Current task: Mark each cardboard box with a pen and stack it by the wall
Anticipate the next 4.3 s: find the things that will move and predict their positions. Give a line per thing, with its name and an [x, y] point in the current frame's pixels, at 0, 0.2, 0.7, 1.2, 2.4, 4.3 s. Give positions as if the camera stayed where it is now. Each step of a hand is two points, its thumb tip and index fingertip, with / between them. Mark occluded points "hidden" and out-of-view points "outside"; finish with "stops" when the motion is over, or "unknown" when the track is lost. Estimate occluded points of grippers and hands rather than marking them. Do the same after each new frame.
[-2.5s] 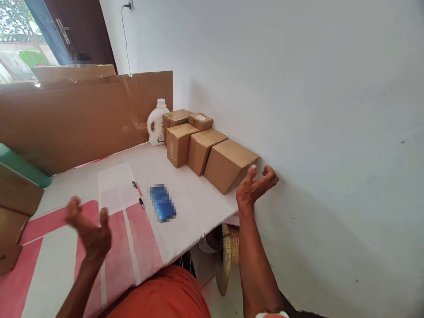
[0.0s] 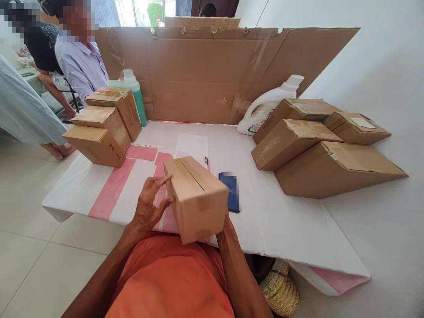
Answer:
small cardboard box with a torn corner: [196, 198] [191, 168] [174, 157] [160, 163] [193, 200] [179, 198]
pen with black grip and cap: [207, 163] [207, 163] [207, 163] [207, 163] [207, 163] [220, 182]
left hand: [173, 196]/[171, 175] [167, 164]/[160, 159] [154, 150]/[156, 150] [155, 160]/[158, 166] [186, 191]/[178, 162] [169, 185]/[166, 161]
right hand: [202, 183]/[196, 181] [232, 175]/[198, 170] [190, 172]/[187, 162] [177, 167]/[176, 157] [193, 176]/[201, 167] [191, 173]/[190, 175]

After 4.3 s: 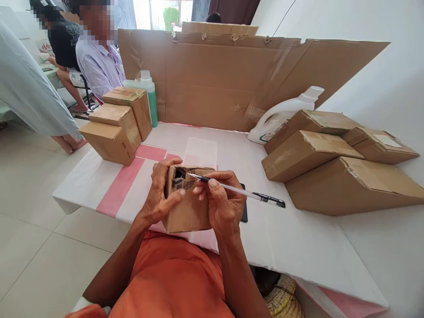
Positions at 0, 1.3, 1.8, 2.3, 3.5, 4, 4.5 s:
small cardboard box with a torn corner: [189, 201] [190, 199] [187, 197] [185, 195] hidden [206, 187] [162, 202]
pen with black grip and cap: [237, 190] [243, 191] [267, 176] [218, 173] [218, 180] stops
black smartphone: [244, 208] [244, 208] [244, 208] [244, 208] [201, 199] [185, 202] [189, 207]
right hand: [209, 179]/[207, 180] [204, 179]/[206, 188] [244, 158]/[230, 165] [213, 180]/[215, 187] [208, 213]/[192, 199] [202, 207]/[175, 197] [209, 215]/[183, 205]

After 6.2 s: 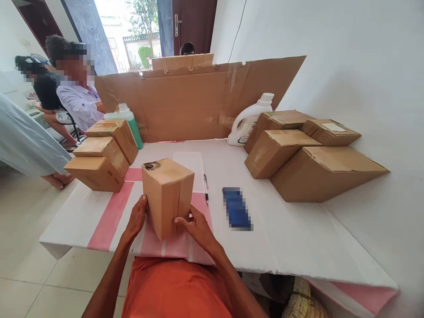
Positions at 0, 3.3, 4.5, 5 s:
small cardboard box with a torn corner: [167, 196] [79, 190] stops
taped cardboard box with a torn corner: [325, 174] [316, 182] [165, 191] [180, 191]
left hand: [148, 197]/[154, 198] [268, 197]/[267, 184] [148, 195]/[156, 196] [158, 196]/[162, 190]
right hand: [174, 216]/[177, 209] [327, 208]/[315, 192] [181, 209]/[181, 196] [199, 189]/[196, 200]

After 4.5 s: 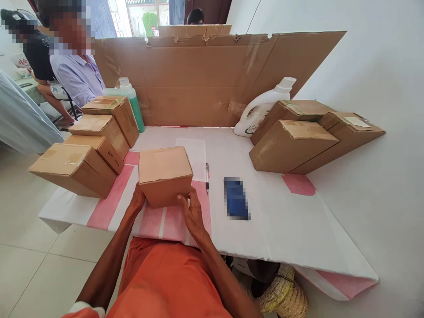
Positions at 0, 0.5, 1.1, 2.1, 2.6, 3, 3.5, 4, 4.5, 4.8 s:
taped cardboard box with a torn corner: [166, 175] [182, 176] [169, 170] [181, 179] [170, 193] [177, 200] [176, 198] [180, 204] [182, 203] [182, 201]
left hand: [147, 178]/[155, 180] [158, 180]/[162, 174] [150, 176]/[147, 166] [167, 193]/[164, 173] [139, 184]/[151, 165] [176, 171]/[180, 163] [173, 174]/[171, 162] [186, 177]/[184, 170] [184, 174]/[180, 168] [185, 172]/[181, 169]
right hand: [181, 194]/[181, 182] [201, 176]/[197, 186] [194, 178]/[186, 176] [196, 156]/[194, 156] [199, 176]/[189, 167] [198, 187]/[199, 166] [191, 181]/[193, 158] [195, 183]/[192, 164] [210, 174]/[197, 165] [208, 179]/[212, 181]

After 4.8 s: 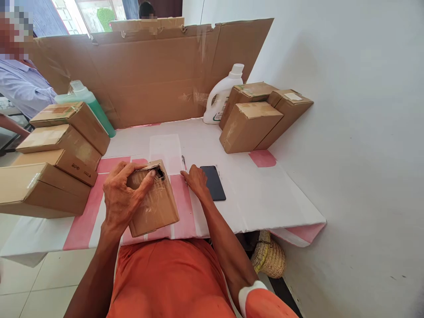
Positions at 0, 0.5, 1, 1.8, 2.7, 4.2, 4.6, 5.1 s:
taped cardboard box with a torn corner: [153, 201] [153, 199] [151, 201] [151, 201] [152, 201] [139, 208] [137, 207] [150, 204]
pen with black grip and cap: [185, 168] [209, 164] [194, 183] [211, 184] [188, 168] stops
black smartphone: [213, 183] [213, 183] [213, 183] hidden [217, 186] [162, 210] [161, 210] [212, 178]
left hand: [151, 171]/[148, 169] [148, 169]/[148, 166] [140, 172]/[148, 168] [139, 173]/[148, 169] [139, 173]/[146, 168] [139, 178]/[146, 170] stops
right hand: [184, 172]/[187, 173] [200, 159]/[200, 166] [169, 175]/[169, 175] [179, 179]/[178, 189] [195, 171]/[204, 171] [188, 203]/[161, 201] [196, 200]/[159, 190] [222, 175]/[211, 177]

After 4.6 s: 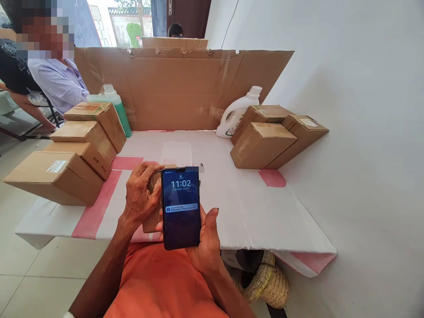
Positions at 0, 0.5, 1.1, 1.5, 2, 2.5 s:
taped cardboard box with a torn corner: [154, 203] [165, 202] [163, 201] [166, 174] [168, 190] [157, 194]
black smartphone: [181, 208] [225, 188] [230, 198] stops
left hand: [159, 178]/[166, 170] [159, 179]/[165, 169] [153, 177]/[155, 162] unknown
right hand: [214, 204]/[176, 190] [236, 185]/[223, 187] [234, 198]/[235, 199] [172, 204]/[178, 185] [188, 185]/[184, 181] [171, 225]/[171, 211]

